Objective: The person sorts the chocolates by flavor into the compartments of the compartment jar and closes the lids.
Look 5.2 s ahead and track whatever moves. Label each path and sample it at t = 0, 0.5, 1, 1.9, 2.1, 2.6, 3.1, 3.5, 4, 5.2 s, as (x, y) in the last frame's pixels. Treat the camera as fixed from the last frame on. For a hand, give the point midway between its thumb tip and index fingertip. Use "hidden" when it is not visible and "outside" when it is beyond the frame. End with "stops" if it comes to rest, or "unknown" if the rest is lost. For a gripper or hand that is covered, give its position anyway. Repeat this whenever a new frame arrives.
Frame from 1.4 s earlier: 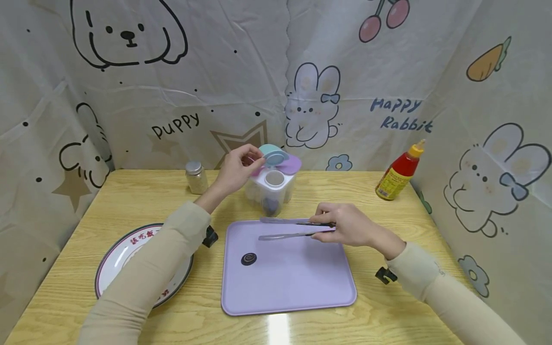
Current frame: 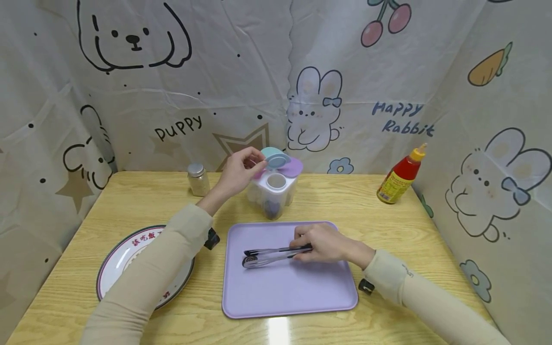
metal tongs with black grips: (282, 253) (288, 256) (305, 235) (310, 184) (309, 180) (310, 180) (323, 184) (346, 193) (356, 207) (359, 217)
round dark chocolate: (250, 262) (255, 261) (270, 234) (277, 177) (278, 175) (276, 180) hidden hidden hidden hidden
right hand: (292, 252) (297, 253) (315, 238) (324, 188) (323, 185) (321, 185) (337, 191) (352, 200) (359, 213) (360, 223)

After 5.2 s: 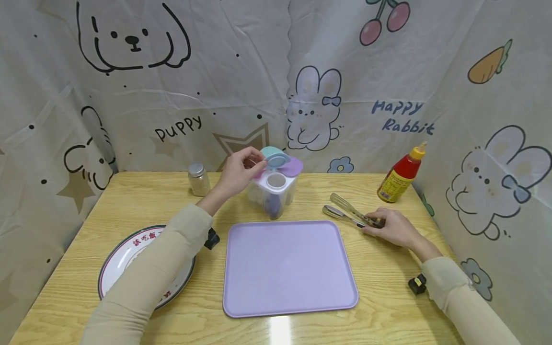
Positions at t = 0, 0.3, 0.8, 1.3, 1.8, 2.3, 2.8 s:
blue flip lid of the compartment jar: (278, 161) (277, 161) (278, 164) (276, 170) (276, 174) stops
left hand: (265, 162) (265, 162) (266, 165) (266, 171) (267, 177) (270, 185) (269, 187)
right hand: (360, 222) (360, 222) (350, 198) (306, 183) (286, 178) (279, 188) (278, 189)

